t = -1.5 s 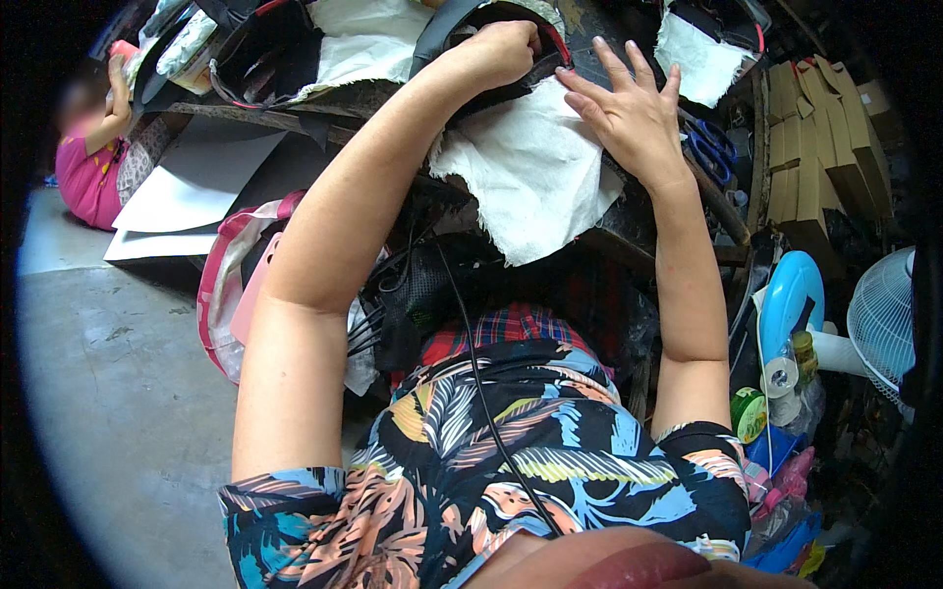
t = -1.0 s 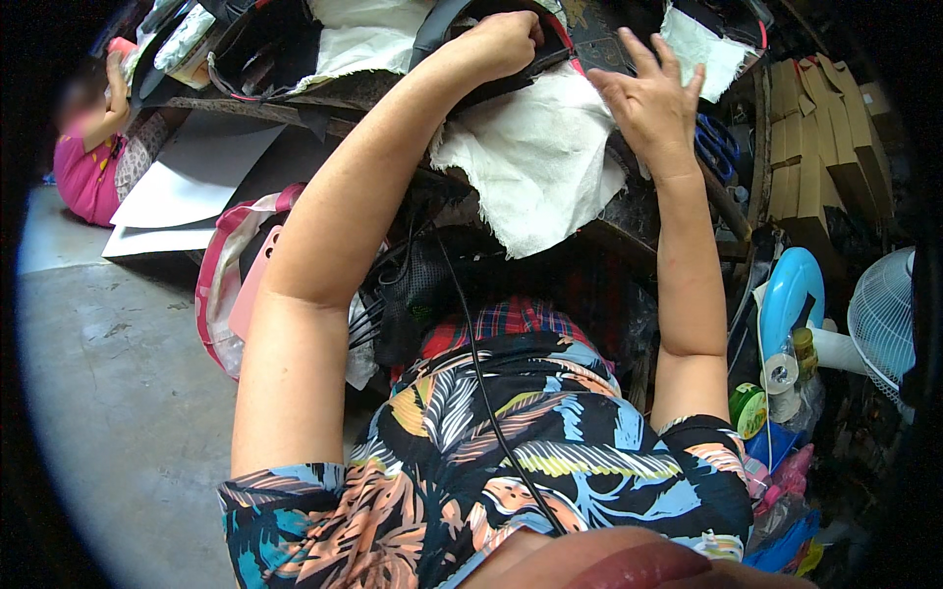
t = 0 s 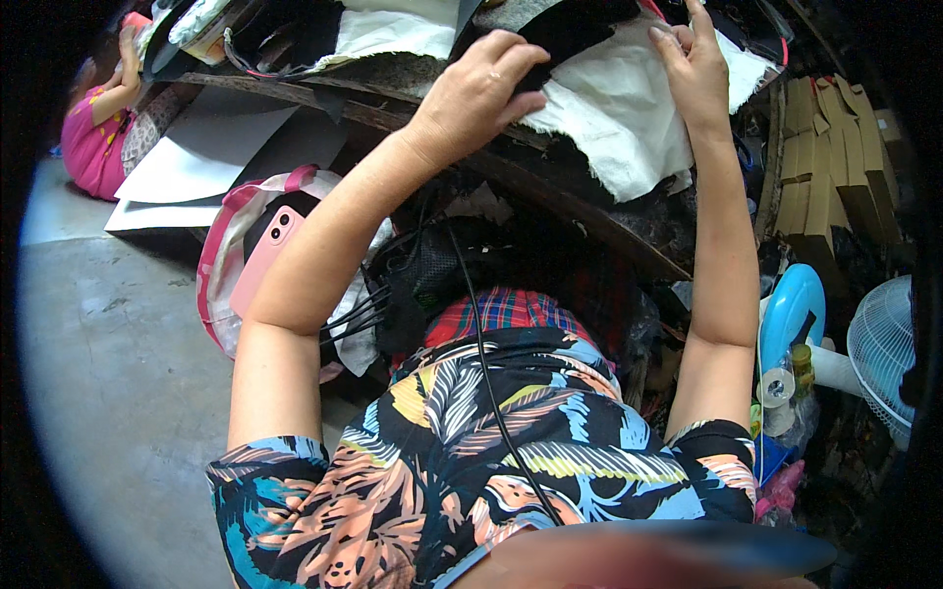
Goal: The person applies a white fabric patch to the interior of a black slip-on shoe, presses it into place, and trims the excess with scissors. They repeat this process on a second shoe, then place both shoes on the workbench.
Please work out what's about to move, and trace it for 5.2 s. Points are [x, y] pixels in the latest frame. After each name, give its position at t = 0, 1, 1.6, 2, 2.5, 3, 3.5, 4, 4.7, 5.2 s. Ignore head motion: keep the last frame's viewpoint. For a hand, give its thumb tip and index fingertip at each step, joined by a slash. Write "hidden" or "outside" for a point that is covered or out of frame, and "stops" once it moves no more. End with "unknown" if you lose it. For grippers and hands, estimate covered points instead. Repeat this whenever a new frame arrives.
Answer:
left hand: [543, 94]/[543, 56] [535, 111]/[540, 87] [536, 88]/[529, 74] [515, 68]/[532, 46] [507, 92]/[538, 88] [514, 107]/[524, 88] [524, 109]/[530, 92] [528, 101]/[526, 91] [515, 89]/[515, 79] [506, 112]/[513, 98]
right hand: [658, 34]/outside [599, 96]/[585, 58] [590, 107]/[576, 77] [591, 109]/[576, 77] [598, 107]/[579, 75] [595, 107]/[575, 75] [599, 106]/[576, 75] [595, 105]/[576, 75] [583, 117]/[554, 96] [581, 104]/[555, 82]

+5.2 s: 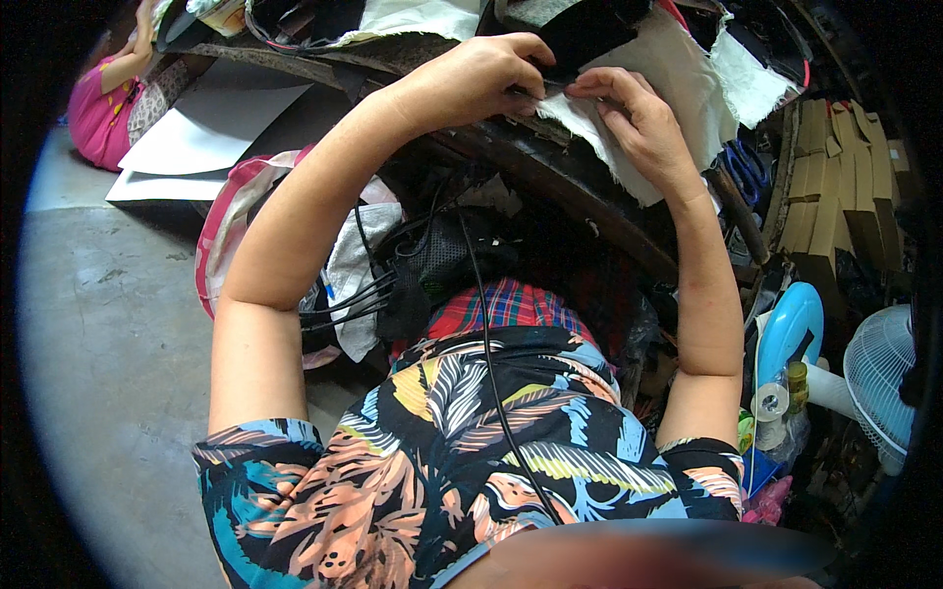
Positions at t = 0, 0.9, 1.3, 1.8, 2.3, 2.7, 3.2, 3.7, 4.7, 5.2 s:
black shoe upper with red trim and white fabric: [626, 47] [610, 47] [609, 55] [609, 55] [609, 55] [621, 58] [609, 56] [609, 68] [612, 72] [612, 64]
left hand: [529, 104]/[537, 91] [549, 127]/[550, 102] outside outside outside [563, 30]/[576, 30] [535, 104]/[518, 80] [505, 81]/[511, 63] [498, 92]/[522, 64] [513, 96]/[527, 67]
right hand: [604, 104]/[580, 80] [609, 90]/[587, 60] outside outside outside outside [612, 111]/[582, 68] [535, 149]/[560, 99] [511, 160]/[509, 119] [562, 129]/[568, 97]

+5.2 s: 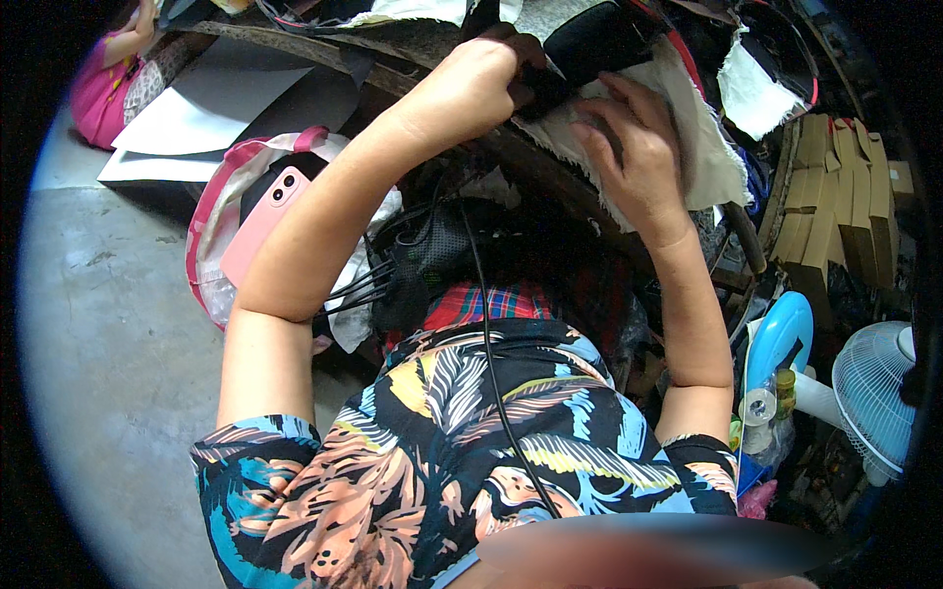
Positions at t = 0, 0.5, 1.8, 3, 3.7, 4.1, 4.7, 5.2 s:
black shoe upper with red trim and white fabric: [626, 66] [633, 66] [630, 77] [689, 25] [697, 36] stops
black shoe upper with red trim and white fabric: [368, 10] [368, 10] [368, 10] [368, 10] [368, 10] outside [484, 22] [554, 59]
left hand: [525, 90]/[540, 62] [531, 102]/[533, 69] [543, 141]/[546, 73] [543, 68]/outside outside [499, 44]/outside [501, 143]/[537, 129] [544, 89]/[532, 70]
right hand: [573, 127]/[581, 95] [538, 138]/[562, 87] [561, 158]/[572, 115] [712, 14]/[778, 18] [619, 54]/[613, 21] [622, 39]/outside [563, 18]/outside [600, 90]/[631, 37]

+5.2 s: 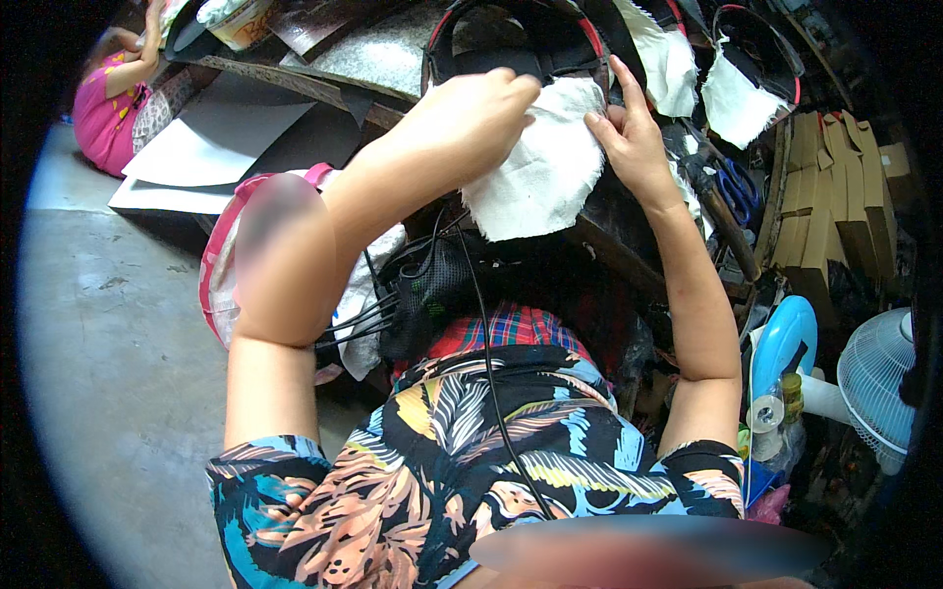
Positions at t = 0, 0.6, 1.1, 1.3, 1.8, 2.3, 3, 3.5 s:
black shoe upper with red trim and white fabric: [528, 100] [542, 108] [541, 108] [537, 109] [543, 113] stops
left hand: [531, 122]/[519, 104] [566, 85]/[565, 53] [578, 117]/[572, 48] [574, 105]/[568, 51] [564, 67]/[555, 62] [562, 67]/[554, 66] [571, 91]/[563, 67] [569, 96]/[563, 63]
right hand: [587, 117]/[613, 61] [582, 115]/[619, 57] [591, 110]/[603, 91] [588, 107]/[593, 93] [576, 96]/[584, 90] [582, 79]/[600, 64] [583, 81]/[603, 63] [604, 83]/[623, 60]

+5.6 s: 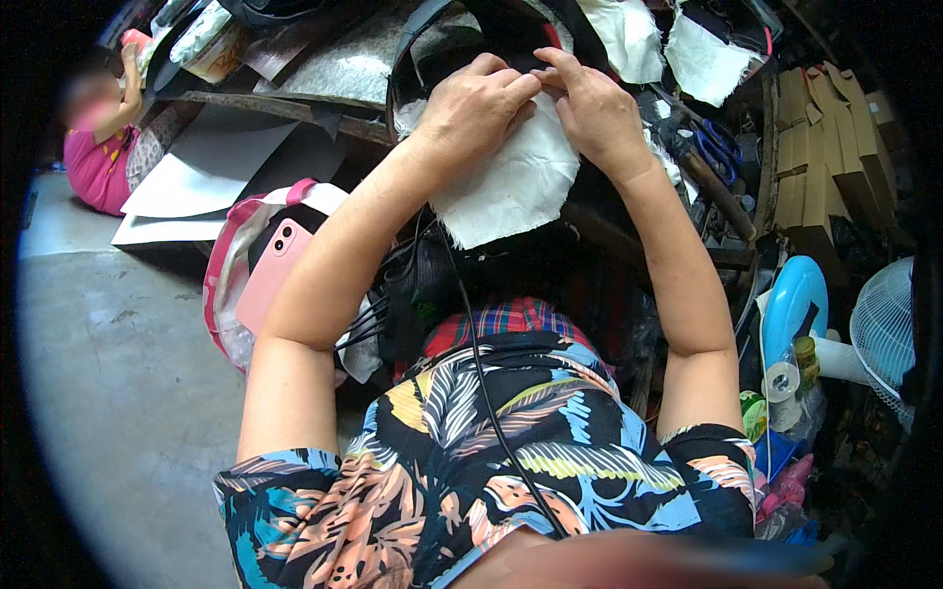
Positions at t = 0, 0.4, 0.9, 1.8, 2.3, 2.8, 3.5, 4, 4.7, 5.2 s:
black shoe upper with red trim and white fabric: [494, 106] [497, 84] [483, 88] [481, 91] [478, 86] [492, 88] [530, 108] [541, 93] [542, 59] [533, 71]
wooden-handled hammer: [704, 180] [704, 180] [699, 157] [591, 73] [607, 88] [582, 77] [558, 98] [668, 142] [664, 155] [664, 155]
left hand: [527, 106]/[530, 90] [501, 107]/[510, 76] [395, 82]/[390, 32] [390, 57]/[396, 9] [381, 53]/[391, 5] [420, 75]/[404, 26] [485, 111]/[452, 60] [455, 18]/outside [464, 74]/[470, 54] [475, 77]/[465, 51]
right hand: [568, 86]/[541, 44] [539, 94]/[513, 51] [682, 158]/[699, 131] [604, 85]/[597, 55] [610, 92]/[606, 65] [599, 88]/[597, 60] [574, 104]/[571, 75] [673, 147]/[684, 120] [609, 32]/outside [561, 76]/[539, 37]

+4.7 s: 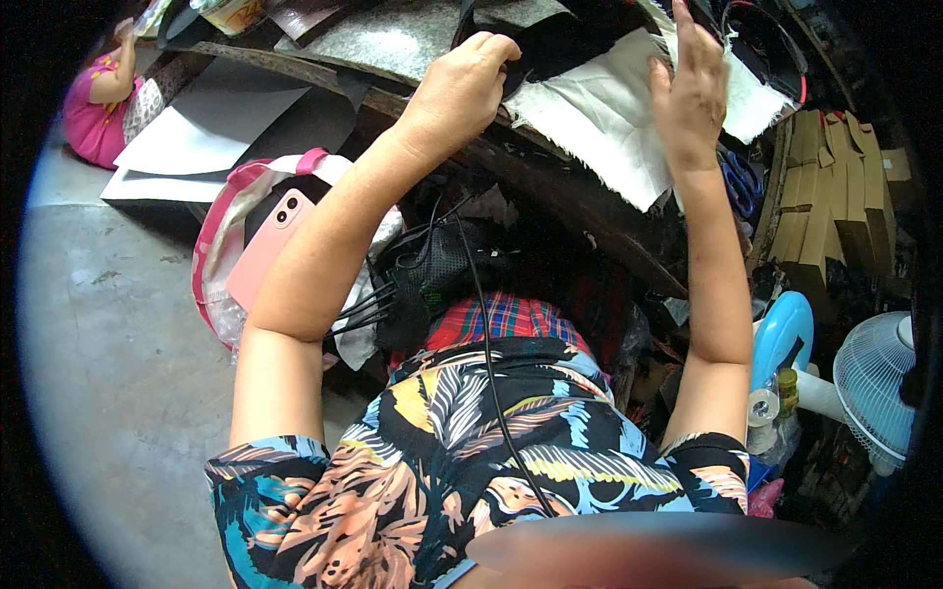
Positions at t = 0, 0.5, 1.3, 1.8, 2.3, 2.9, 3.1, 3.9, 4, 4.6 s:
left hand: [506, 70]/[516, 50] [515, 75]/[510, 47] [509, 74]/[499, 63] [503, 80]/[499, 67] [491, 68]/[502, 64] [495, 97]/[512, 85] [494, 99]/[506, 91] [489, 80]/[484, 71] [487, 76]/[482, 71] [517, 89]/[502, 73]
right hand: [659, 56]/[674, 4] [601, 89]/[588, 46] [573, 101]/[569, 83] [503, 116]/[523, 95] [527, 86]/[533, 83] [562, 67]/[559, 64] [566, 60]/[562, 56] [527, 113]/[522, 104] [524, 116]/[517, 105] [512, 139]/[513, 127]

